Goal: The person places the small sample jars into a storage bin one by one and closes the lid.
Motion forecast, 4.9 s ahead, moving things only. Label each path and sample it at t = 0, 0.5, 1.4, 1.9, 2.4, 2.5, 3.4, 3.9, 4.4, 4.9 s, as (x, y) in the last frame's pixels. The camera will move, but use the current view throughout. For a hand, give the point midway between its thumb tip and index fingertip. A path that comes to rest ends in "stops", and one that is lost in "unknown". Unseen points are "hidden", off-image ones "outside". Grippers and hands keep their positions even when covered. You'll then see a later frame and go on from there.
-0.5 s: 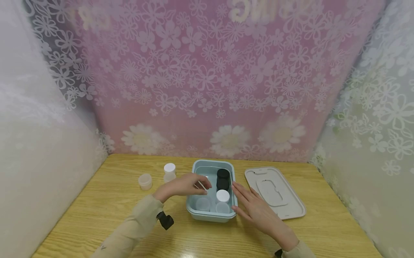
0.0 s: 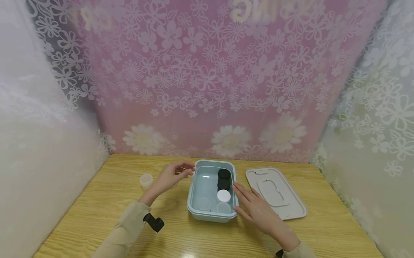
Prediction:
small clear plastic jar: (146, 181) (146, 180) (147, 180) (150, 177) (162, 170) (167, 169) (203, 178) (206, 188) (206, 192) (204, 194)
left hand: (198, 169) (173, 161) (152, 178) (155, 175) (168, 168) (172, 167) (210, 177) (212, 188) (211, 192) (209, 180)

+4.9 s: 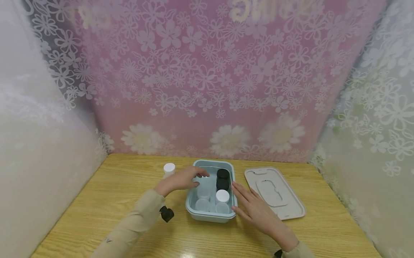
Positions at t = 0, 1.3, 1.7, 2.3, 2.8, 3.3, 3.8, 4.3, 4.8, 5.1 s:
small clear plastic jar: hidden (168, 181) (171, 182) (173, 173) (186, 165) (200, 171) (203, 176) (205, 183) stops
left hand: (208, 180) (173, 173) (177, 181) (179, 172) (193, 165) (207, 170) (209, 176) (209, 180) (208, 172) (202, 162)

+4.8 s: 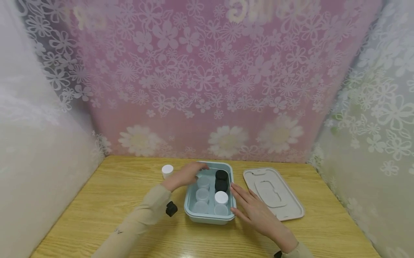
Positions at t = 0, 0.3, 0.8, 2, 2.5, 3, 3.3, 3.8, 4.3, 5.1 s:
small white-lidded jar: (168, 171) (168, 171) (168, 171) (169, 169) (180, 162) (195, 160) (201, 165) (204, 169) (205, 172) (205, 175)
left hand: (207, 173) (202, 163) (185, 154) (175, 166) (187, 159) (202, 158) (208, 163) (212, 168) (212, 171) (210, 175)

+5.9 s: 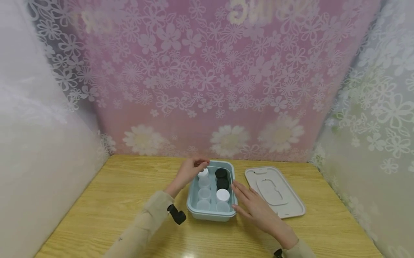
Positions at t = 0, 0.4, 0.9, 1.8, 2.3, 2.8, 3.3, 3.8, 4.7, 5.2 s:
white plastic bin lid: (274, 192) (274, 192) (274, 192) (275, 192) (281, 189) (285, 181) (275, 175) (255, 172) (236, 166) (228, 153)
left hand: (213, 163) (236, 170) (269, 184) (263, 200) (267, 199) (269, 189) (255, 178) (236, 167) (217, 161) (208, 153)
right hand: (237, 194) (257, 184) (292, 181) (303, 194) (308, 192) (314, 187) (303, 184) (285, 178) (264, 166) (255, 159)

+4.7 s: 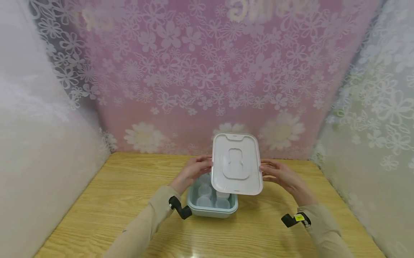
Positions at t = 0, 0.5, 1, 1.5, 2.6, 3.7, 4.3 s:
white plastic bin lid: (236, 163) (227, 151) (226, 149) (222, 153) (216, 163) (212, 179) (213, 183)
left hand: (217, 159) (208, 151) (205, 151) (205, 156) (198, 158) (196, 173) (196, 175)
right hand: (264, 164) (255, 156) (255, 157) (255, 160) (251, 155) (240, 176) (239, 180)

